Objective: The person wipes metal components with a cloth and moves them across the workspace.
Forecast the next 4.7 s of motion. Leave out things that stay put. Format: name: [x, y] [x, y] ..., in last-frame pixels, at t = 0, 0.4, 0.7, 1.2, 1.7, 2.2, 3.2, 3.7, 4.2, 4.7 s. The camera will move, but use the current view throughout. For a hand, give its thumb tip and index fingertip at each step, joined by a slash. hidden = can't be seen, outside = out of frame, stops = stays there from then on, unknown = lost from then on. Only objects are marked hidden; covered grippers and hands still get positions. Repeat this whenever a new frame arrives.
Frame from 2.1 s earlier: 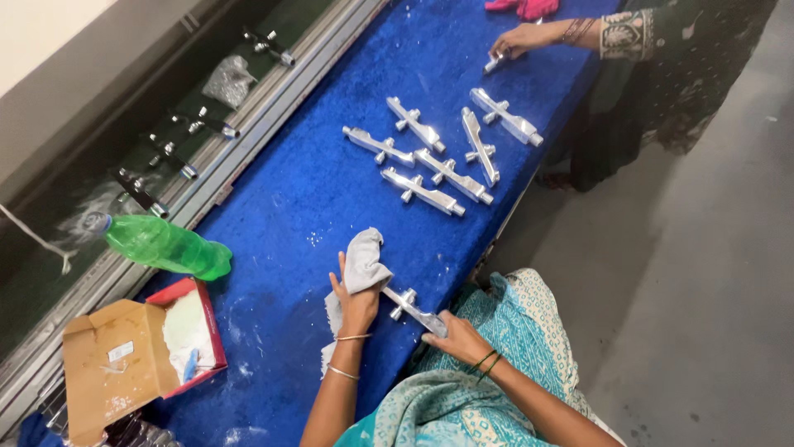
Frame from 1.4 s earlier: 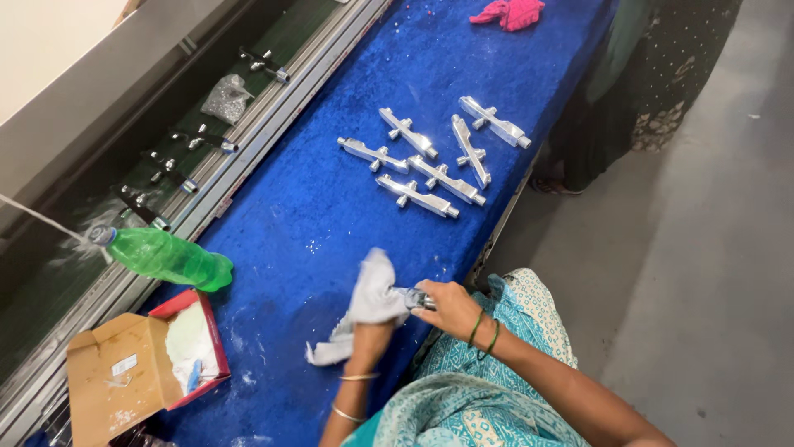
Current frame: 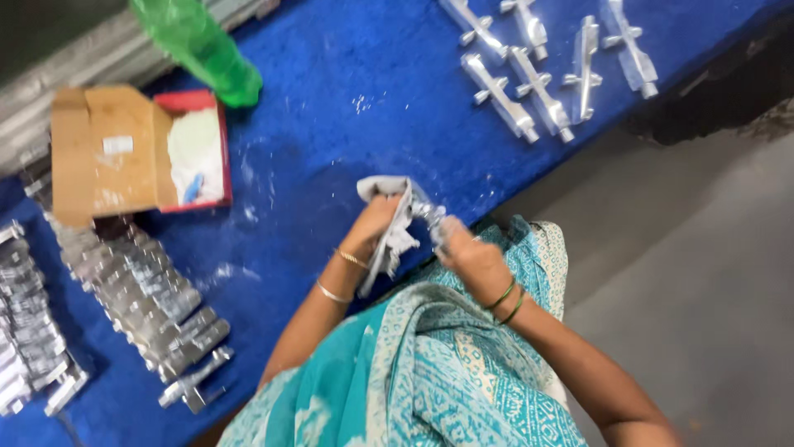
light grey wiping cloth: [395, 223] [358, 164] [366, 157] [356, 155] [377, 143] [385, 147] [334, 148] outside outside [309, 125]
chrome tap body: [432, 219] [481, 160] [577, 27] outside outside stops
chrome tap body: hidden hidden hidden hidden hidden hidden hidden hidden outside [319, 67]
left hand: [405, 193]/[412, 205] [370, 158]/[368, 161] [380, 155]/[378, 162] [372, 152]/[371, 160] [391, 141]/[393, 147] [380, 120]/[397, 118] [313, 140]/[335, 136] outside outside [302, 92]/[302, 94]
right hand: [441, 253]/[445, 225] [524, 158]/[518, 154] [608, 29]/[612, 24] outside [521, 63]/[520, 40] [459, 174]/[460, 146] [455, 178]/[453, 159] [446, 182]/[445, 167] [434, 188]/[430, 170] [441, 177]/[437, 163]

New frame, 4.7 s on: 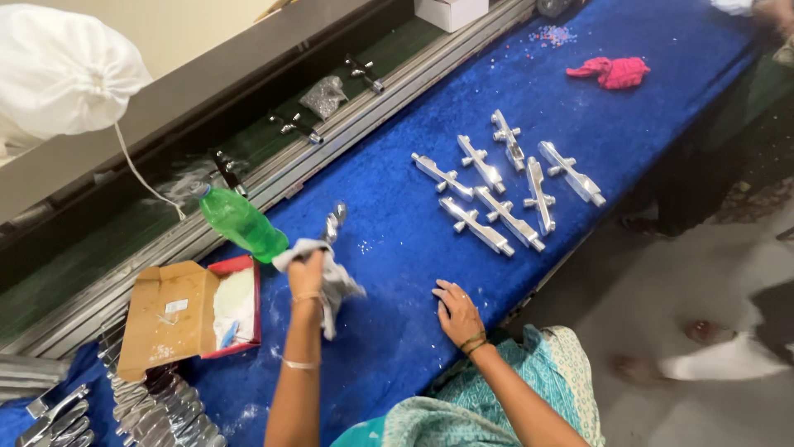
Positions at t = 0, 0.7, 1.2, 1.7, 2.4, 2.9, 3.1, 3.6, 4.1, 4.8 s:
light grey wiping cloth: [325, 273] [373, 306] [417, 291] [381, 247] [365, 230] [373, 238] [329, 267] [435, 299] [429, 291] [432, 297]
chrome tap body: [331, 228] [403, 278] [408, 278] [427, 294] [449, 311] [446, 307] [442, 303] [452, 324] [456, 335] [455, 338]
left hand: [319, 249]/[319, 249] [370, 291]/[371, 286] [448, 315]/[437, 286] [388, 254]/[381, 239] [389, 256]/[387, 240] [382, 241]/[387, 234] [357, 255]/[359, 246] [463, 325]/[458, 297] [448, 323]/[452, 295] [456, 329]/[447, 295]
right hand: [442, 303]/[436, 291] [436, 323]/[447, 312] [448, 335]/[459, 327] [449, 334]/[465, 338] [475, 358]/[491, 363] [470, 354]/[484, 353] [465, 347]/[479, 345] [460, 355]/[478, 353] stops

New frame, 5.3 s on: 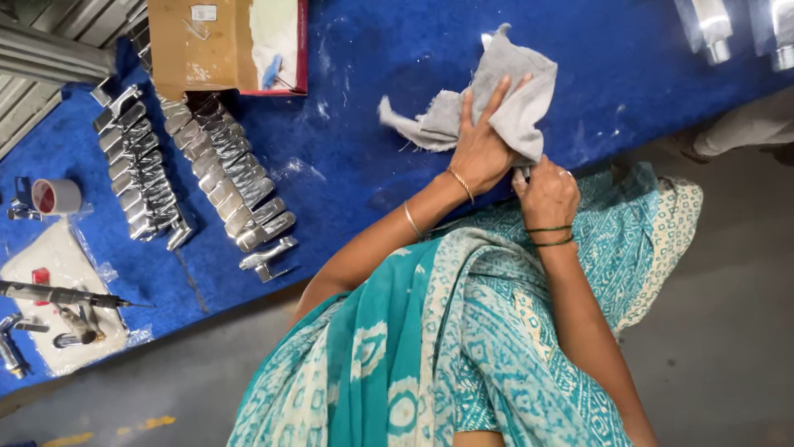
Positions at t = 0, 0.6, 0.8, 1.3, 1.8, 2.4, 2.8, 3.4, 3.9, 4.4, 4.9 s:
light grey wiping cloth: [509, 93] [502, 102] [484, 39] [490, 67] [486, 75] [387, 56] [398, 103] [421, 75] [481, 72] [481, 72] [489, 73]
chrome tap body: [519, 151] [503, 132] [504, 126] [509, 136] [508, 141] [496, 118] [499, 111] [540, 102] [515, 145] [518, 151] [526, 158]
left hand: [529, 140]/[536, 98] [516, 147]/[526, 107] [509, 79]/[506, 37] [508, 111]/[510, 68] [509, 122]/[506, 82] [371, 72]/[382, 57] [368, 98]/[376, 75] [430, 98]/[444, 76] [510, 71]/[507, 45] [513, 73]/[512, 47] [519, 74]/[520, 52]
right hand: [516, 172]/[537, 171] [508, 178]/[525, 174] [508, 173]/[528, 180] [506, 174]/[526, 179] [508, 173]/[527, 178] [500, 174]/[530, 169] [500, 153]/[519, 145] [527, 178]/[540, 165] [491, 206]/[509, 186] [498, 214]/[514, 193] [499, 219]/[518, 197]

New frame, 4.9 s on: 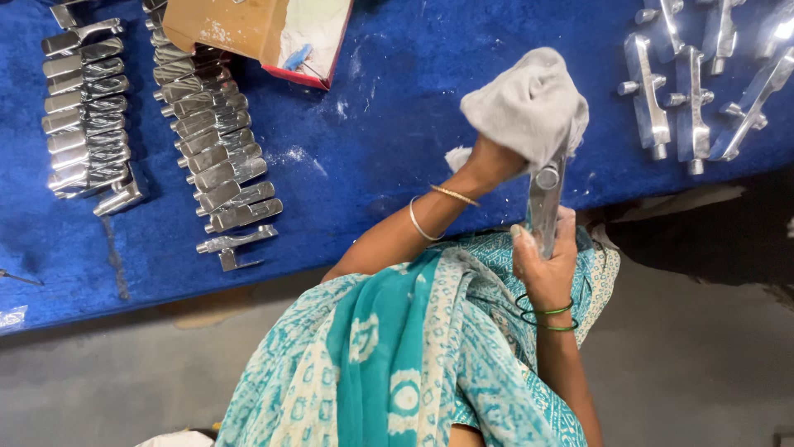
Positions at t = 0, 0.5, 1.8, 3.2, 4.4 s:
light grey wiping cloth: [527, 107] [532, 113] [503, 127] [525, 121] [529, 120]
chrome tap body: [546, 184] [548, 189] [565, 189] [546, 157] [550, 168]
left hand: [555, 115]/[556, 99] [556, 126]/[556, 113] [529, 135]/[525, 129] [552, 133]/[552, 128] [547, 131]/[545, 119]
right hand: [515, 229]/[536, 214] [519, 235]/[538, 219] [600, 232]/[600, 208] [528, 209]/[527, 210] [526, 226]/[527, 222]

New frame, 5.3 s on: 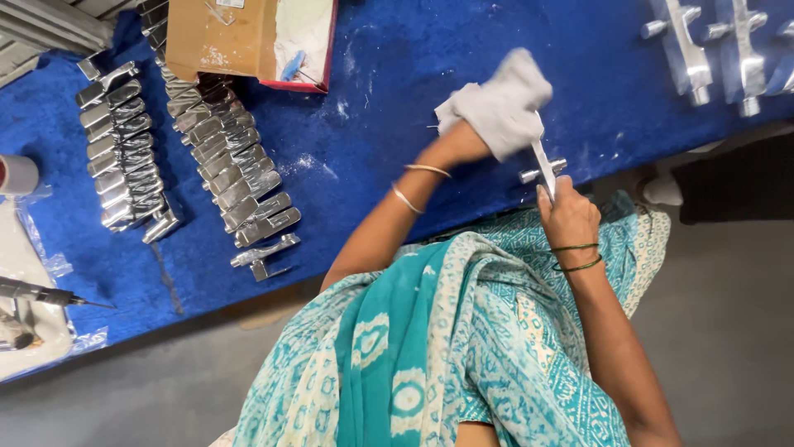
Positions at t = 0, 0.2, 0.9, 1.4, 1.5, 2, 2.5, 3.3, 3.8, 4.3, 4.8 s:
light grey wiping cloth: [502, 106] [543, 135] [533, 93] [520, 77] [532, 100] [495, 68] [560, 106] [517, 98] [425, 99] [416, 104] [433, 99]
chrome tap body: [541, 155] [547, 152] [550, 159] [552, 147] [552, 154] [556, 148] [563, 142] [519, 156] [553, 121] [577, 32] [593, 37]
left hand: [509, 119]/[508, 99] [558, 158]/[560, 119] [549, 139]/[552, 83] [532, 108]/[539, 81] [547, 126]/[549, 80] [505, 93]/[508, 56] [585, 124]/[589, 84] [532, 112]/[535, 80] [440, 93]/[438, 73] [433, 95]/[432, 78] [434, 91]/[435, 81]
right hand: [539, 188]/[559, 193] [547, 191]/[563, 196] [543, 195]/[560, 203] [541, 193]/[558, 200] [539, 194]/[558, 202] [547, 188]/[548, 200] [568, 181]/[539, 207] [538, 199]/[516, 233] [568, 149]/[567, 171] [593, 74]/[612, 77] [563, 116]/[561, 120]

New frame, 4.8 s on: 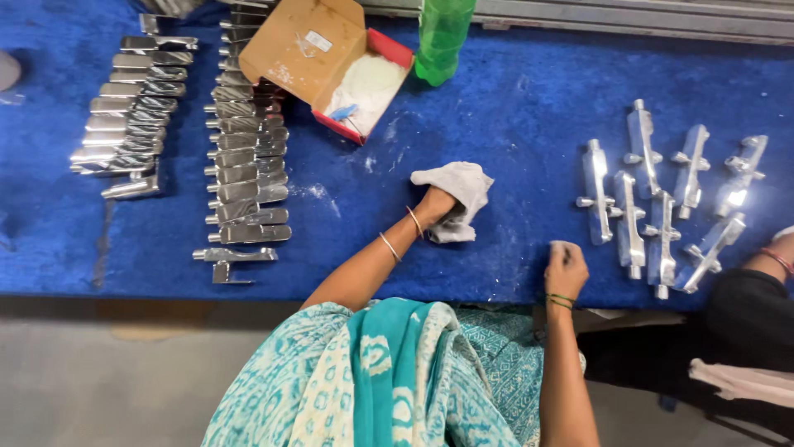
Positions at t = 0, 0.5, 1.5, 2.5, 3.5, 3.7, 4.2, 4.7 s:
light grey wiping cloth: [457, 191] [507, 55] [460, 37] [480, 238] [521, 200] [522, 248] [504, 229] [527, 207]
chrome tap body: hidden hidden outside [509, 234] [503, 255] [507, 230] [496, 244] [519, 251]
left hand: [461, 186]/[462, 177] [471, 152]/[468, 148] [473, 26]/[468, 27] [496, 247]/[500, 230] [533, 221]/[544, 200] [532, 277]/[551, 249] [516, 251]/[530, 227] [526, 240]/[544, 214]
right hand: [559, 243]/[555, 245] [572, 247]/[566, 250] [543, 246]/[541, 256] [489, 279]/[505, 285] [489, 285]/[503, 293] [493, 292]/[506, 287] [487, 283]/[499, 290] [502, 282]/[517, 293]

